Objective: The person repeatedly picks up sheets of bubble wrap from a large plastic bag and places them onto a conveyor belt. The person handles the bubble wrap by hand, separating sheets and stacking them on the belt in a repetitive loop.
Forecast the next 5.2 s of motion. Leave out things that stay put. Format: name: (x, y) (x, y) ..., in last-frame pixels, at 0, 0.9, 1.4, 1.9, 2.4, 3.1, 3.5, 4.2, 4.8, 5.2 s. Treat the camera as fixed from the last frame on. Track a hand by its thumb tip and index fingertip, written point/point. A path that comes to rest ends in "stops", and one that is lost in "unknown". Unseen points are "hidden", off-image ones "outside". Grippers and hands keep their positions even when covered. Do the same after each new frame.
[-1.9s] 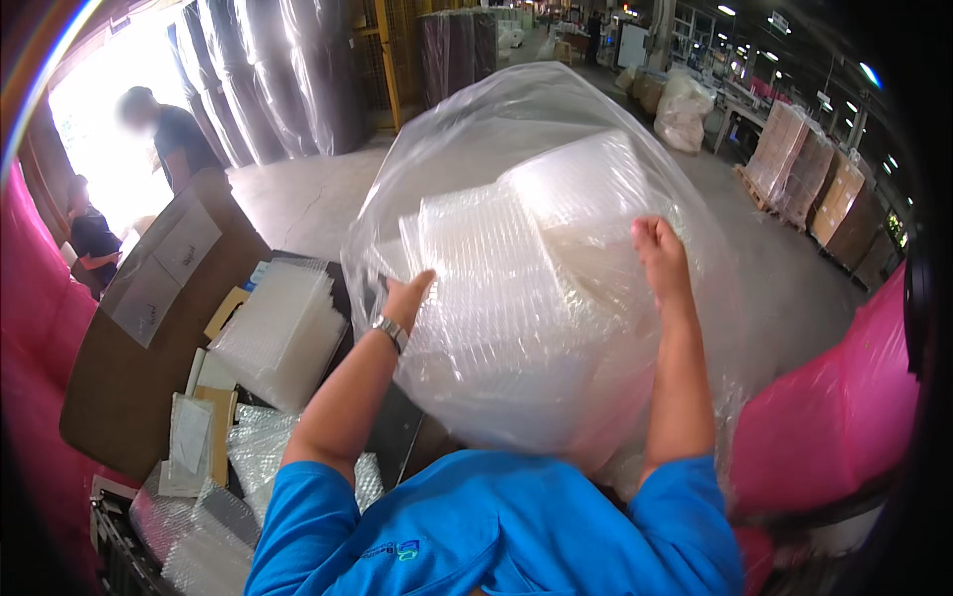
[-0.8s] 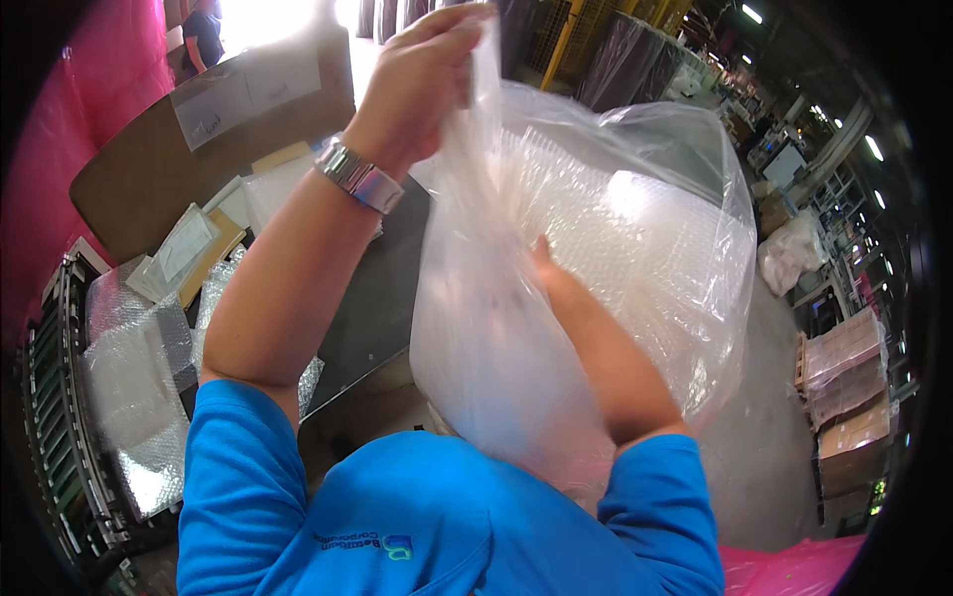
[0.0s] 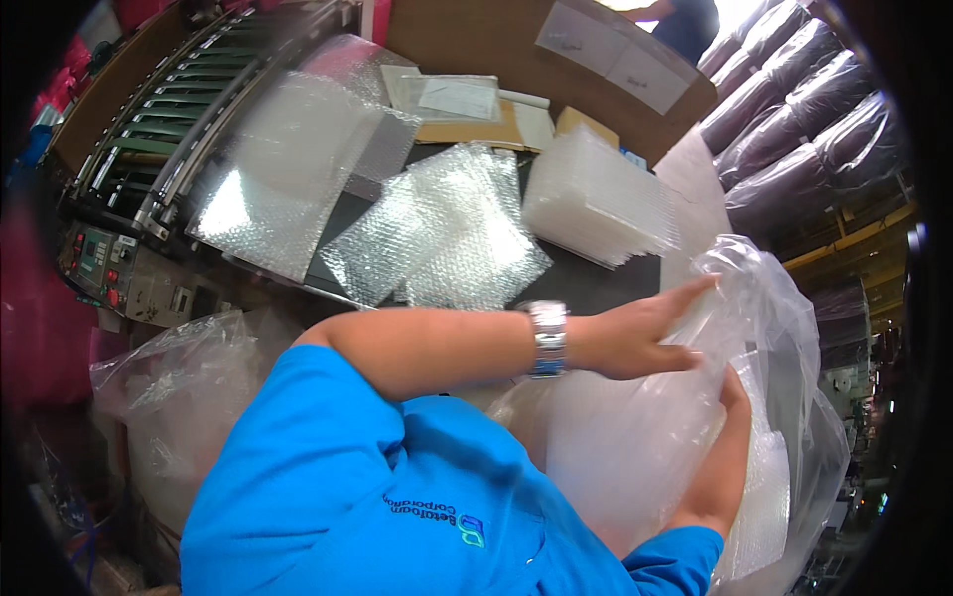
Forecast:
stack of bubble wrap sheets: (290, 156) (290, 156) (299, 139) (299, 144) (343, 170) (358, 160) (351, 165) (460, 151) (467, 190) (481, 181)
single bubble wrap sheet: (380, 149) (380, 149) (388, 168) (406, 166) (468, 200) (468, 200) (468, 200) hidden hidden hidden
left hand: (692, 365)/(712, 281) (250, 169)/(258, 189) (270, 180)/(259, 203) (283, 195)/(287, 199) (334, 229)/(336, 247) (326, 159)/(304, 150) (327, 161)/(305, 162) (331, 65)/(371, 80) (428, 22)/(424, 50) (501, 15)/(490, 33)
right hand: (702, 364)/(708, 354) (399, 145)/(402, 149) (393, 142)/(425, 165) (429, 140)/(443, 140) (395, 158)/(421, 163) (382, 163)/(400, 172) (366, 170)/(386, 167) (468, 158)/(451, 146) (488, 218)/(482, 194) (511, 239)/(505, 209)

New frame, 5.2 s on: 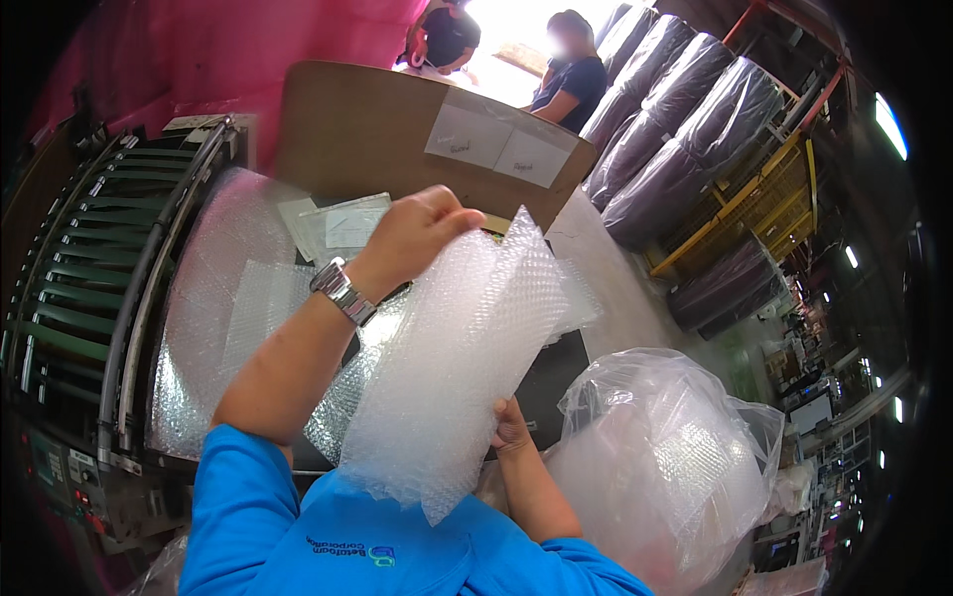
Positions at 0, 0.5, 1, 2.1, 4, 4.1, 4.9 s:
stack of bubble wrap sheets: (454, 358) (472, 358) (455, 357) (583, 355) (466, 343) (469, 344) (460, 386)
left hand: (469, 206)/(452, 222) (491, 182)/(483, 199) (521, 205)/(479, 225) (401, 290)/(406, 284) (400, 357)/(428, 345) (401, 357)/(430, 345) (387, 379)/(428, 381)
right hand: (500, 405)/(473, 368) (520, 400)/(488, 369) (502, 406)/(484, 363) (562, 375)/(535, 349) (595, 328)/(578, 330) (610, 324)/(592, 326) (568, 271)/(568, 288)

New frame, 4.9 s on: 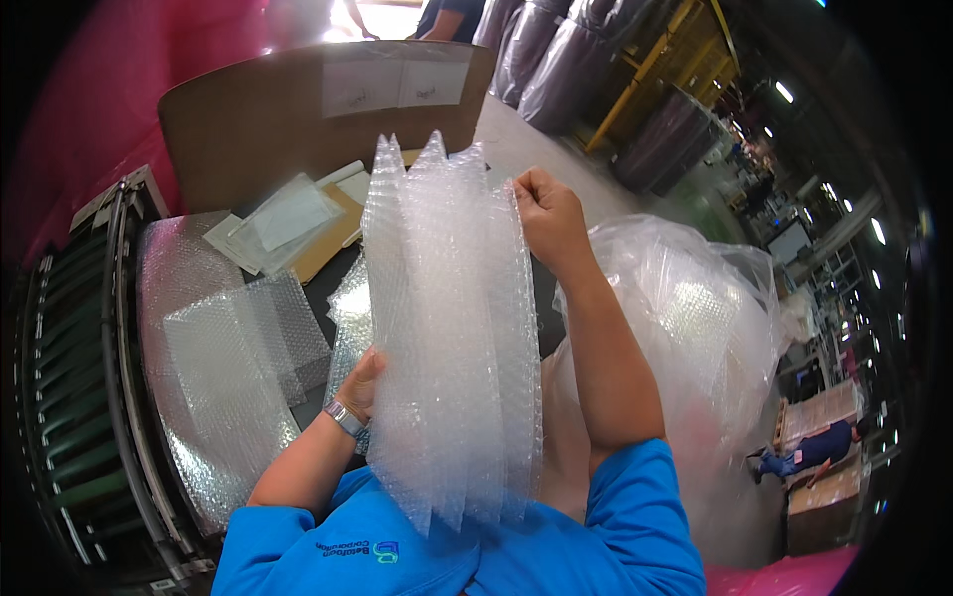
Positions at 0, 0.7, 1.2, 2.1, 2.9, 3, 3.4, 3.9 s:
stack of bubble wrap sheets: (451, 331) (445, 338) (406, 324) (381, 307) (378, 279) (376, 282) (357, 295) (363, 296)
left hand: (379, 356)/(417, 337) (374, 356)/(414, 335) (344, 346)/(383, 331) (319, 334)/(363, 319) (330, 313)/(334, 298) (335, 313)/(329, 296) (332, 318)/(300, 303) (321, 334)/(320, 308)
right hand: (512, 176)/(517, 193) (528, 186)/(528, 200) (472, 290)/(494, 312) (490, 304)/(490, 322) (501, 298)/(495, 302) (508, 295)/(505, 300) (521, 295)/(516, 297) (519, 293)/(507, 304)

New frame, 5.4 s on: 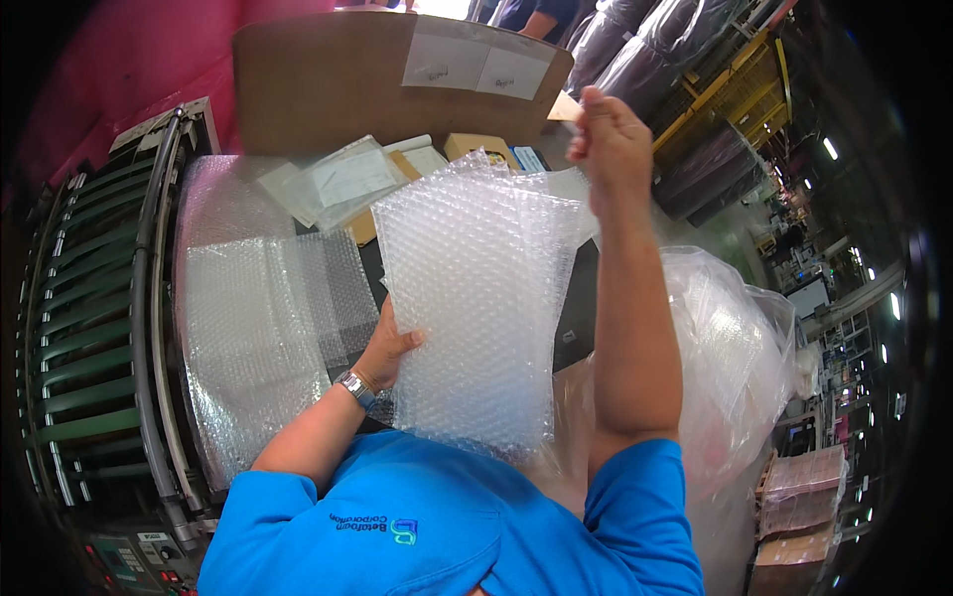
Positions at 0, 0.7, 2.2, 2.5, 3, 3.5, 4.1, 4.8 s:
stack of bubble wrap sheets: (474, 305) (443, 275) (408, 253) (418, 244) (413, 248) (434, 290) (459, 339) (440, 337)
left hand: (424, 337)/(407, 285) (384, 299)/(408, 289) (355, 286)/(386, 275) (365, 281)/(375, 260) (377, 290)/(365, 252) (381, 306)/(408, 299) (399, 318)/(420, 306) (408, 337)/(422, 316)
right hand: (572, 94)/(560, 117) (674, 144)/(659, 149) (416, 169)/(445, 178) (463, 104)/(470, 143) (447, 228)/(477, 235) (613, 299)/(591, 317) (508, 278)/(508, 268) (619, 125)/(600, 138)

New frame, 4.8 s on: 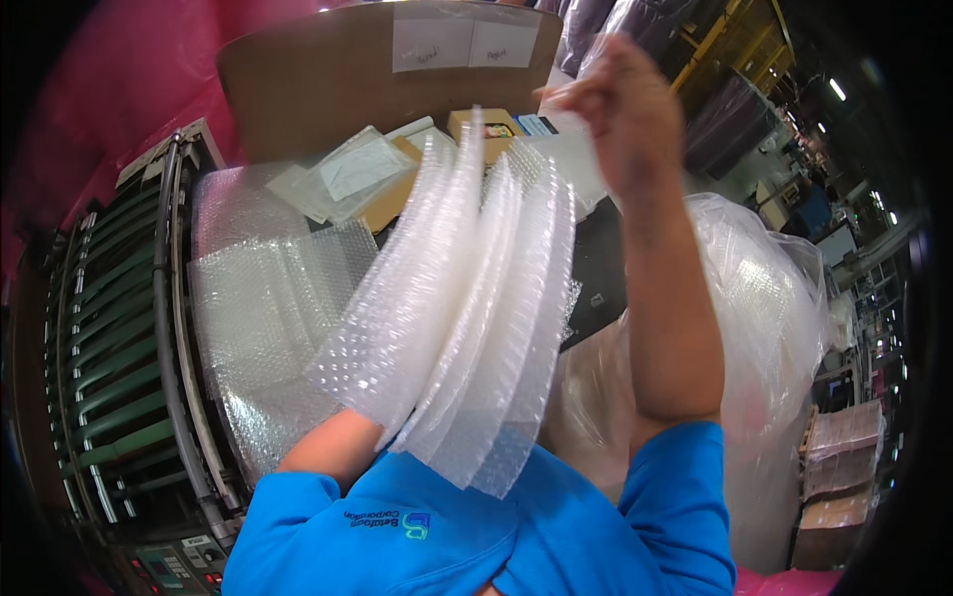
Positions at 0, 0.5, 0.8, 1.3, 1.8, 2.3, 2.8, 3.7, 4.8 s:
large clear plastic bag: (730, 328) (730, 328) (730, 328) (753, 336) (764, 323) (747, 332) (760, 302) (544, 207) (544, 207)
stack of bubble wrap sheets: (462, 313) (485, 309) (538, 298) (620, 235) (754, 302) (727, 282) (781, 303) hidden hidden
stack of bubble wrap sheets: (272, 310) (272, 310) (272, 310) (272, 310) (272, 310) (272, 310) (272, 310) (272, 310) (322, 297)
single bubble wrap sheet: hidden hidden hidden hidden hidden hidden (454, 275) (356, 285) (382, 166)
left hand: (427, 316)/(442, 294) (464, 303)/(469, 276) (518, 286)/(509, 250) (602, 184)/(589, 146) (754, 292)/(721, 253) (665, 273)/(644, 255) (743, 260)/(733, 214) (277, 359)/(264, 350) (302, 323)/(273, 322)
right hand: (600, 68)/(583, 85) (616, 186)/(609, 162) (627, 200)/(638, 156) (780, 227)/(775, 243) (825, 354)/(829, 350) (738, 292)/(751, 277) (770, 299)/(773, 286) (378, 265)/(395, 262) (437, 162)/(439, 153)

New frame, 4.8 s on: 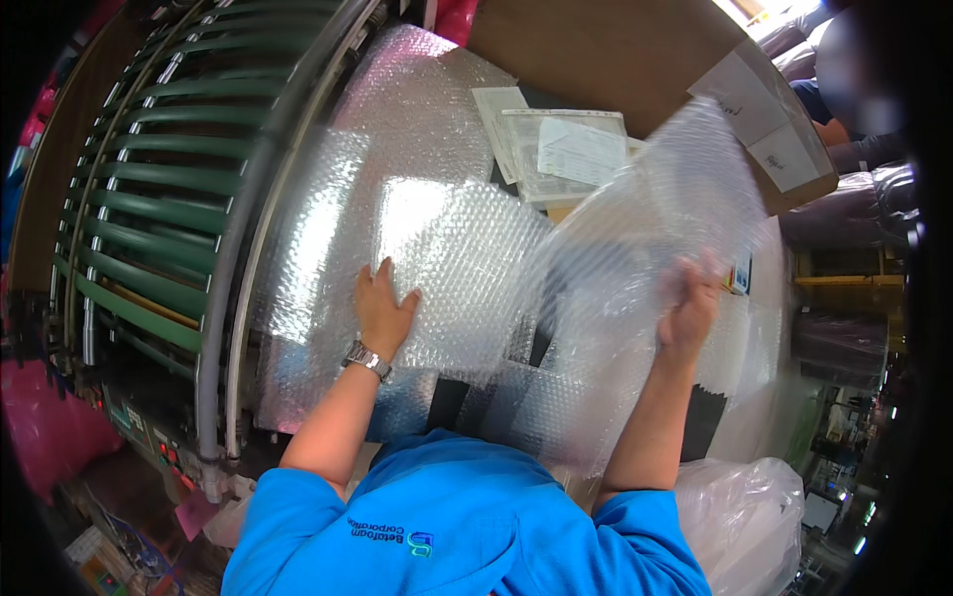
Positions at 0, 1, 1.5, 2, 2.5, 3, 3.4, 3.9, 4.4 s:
stack of bubble wrap sheets: (454, 276) (578, 275) (608, 270) (539, 283) (555, 321) (648, 398) (700, 493) (715, 548) (701, 479)
left hand: (414, 289)/(381, 260) (418, 294)/(400, 261) (433, 286)/(422, 255) (454, 329)/(457, 243) (450, 357)/(453, 260) (611, 409)/(586, 342) (697, 466)/(674, 476) (681, 577)/(654, 571) (683, 532)/(697, 382)
right hand: (681, 269)/(686, 253) (629, 304)/(642, 278) (669, 320)/(645, 284) (606, 341)/(614, 289) (615, 384)/(647, 301) (672, 451)/(671, 385) (704, 525)/(704, 471) (709, 543)/(714, 490) (722, 523)/(748, 455)

